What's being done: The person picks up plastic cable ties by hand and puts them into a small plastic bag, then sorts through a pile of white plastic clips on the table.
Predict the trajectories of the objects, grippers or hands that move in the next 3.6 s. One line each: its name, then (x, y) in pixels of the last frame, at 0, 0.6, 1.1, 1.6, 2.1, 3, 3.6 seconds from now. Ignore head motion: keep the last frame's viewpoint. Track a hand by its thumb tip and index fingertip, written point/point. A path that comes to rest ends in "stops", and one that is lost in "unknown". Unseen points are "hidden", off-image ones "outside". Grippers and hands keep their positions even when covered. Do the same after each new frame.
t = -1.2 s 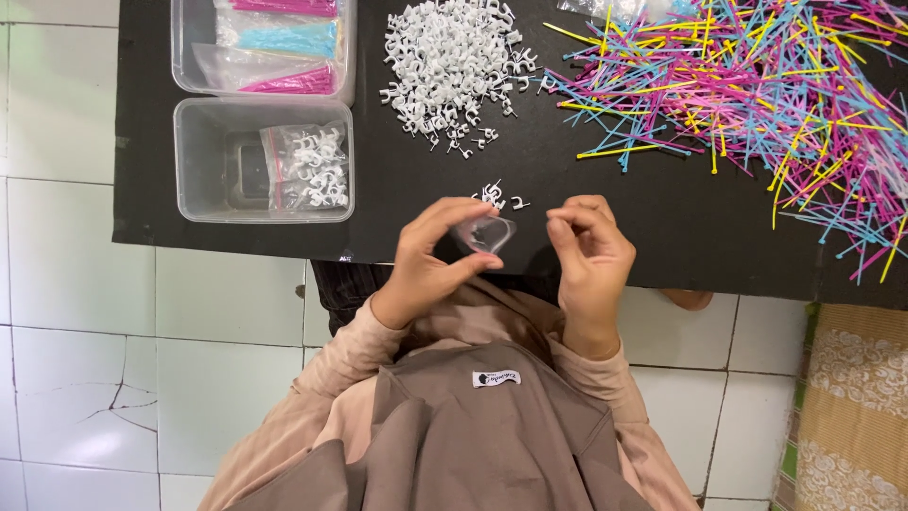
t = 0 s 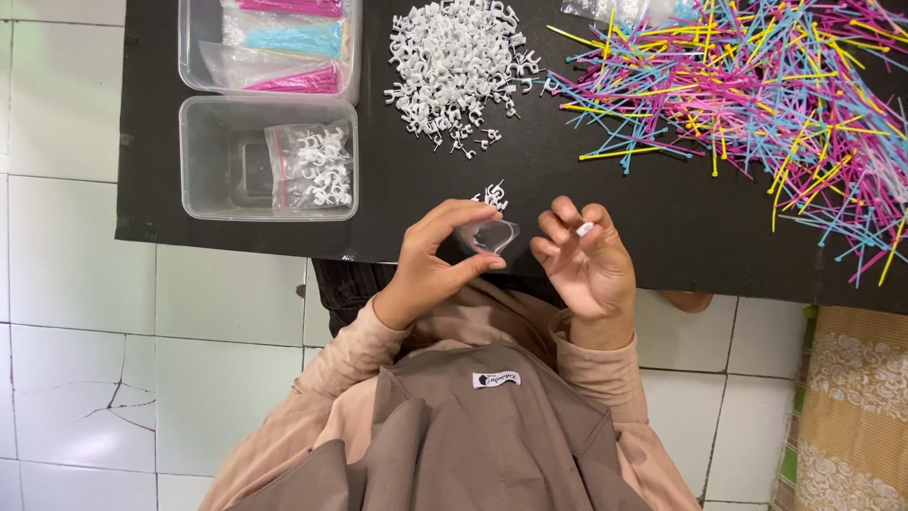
small clear plastic bag: (490, 237) (501, 246) (455, 218) (459, 219) (468, 224) (476, 238) (441, 221)
white plastic clip: (585, 229) (497, 250) hidden hidden hidden hidden hidden
white plastic clip: hidden hidden (496, 208) (496, 208) (515, 206) hidden hidden
left hand: (508, 260)/(495, 209) (520, 271)/(511, 219) (478, 238)/(458, 191) (479, 238)/(462, 192) (488, 246)/(473, 199) (494, 263)/(481, 215) (464, 240)/(445, 196)
right hand: (593, 225)/(588, 222) (522, 248)/(531, 226) (506, 211)/(504, 201) (502, 210)/(504, 206) (518, 206)/(517, 208) (537, 207)/(538, 205) (499, 197)/(503, 195)

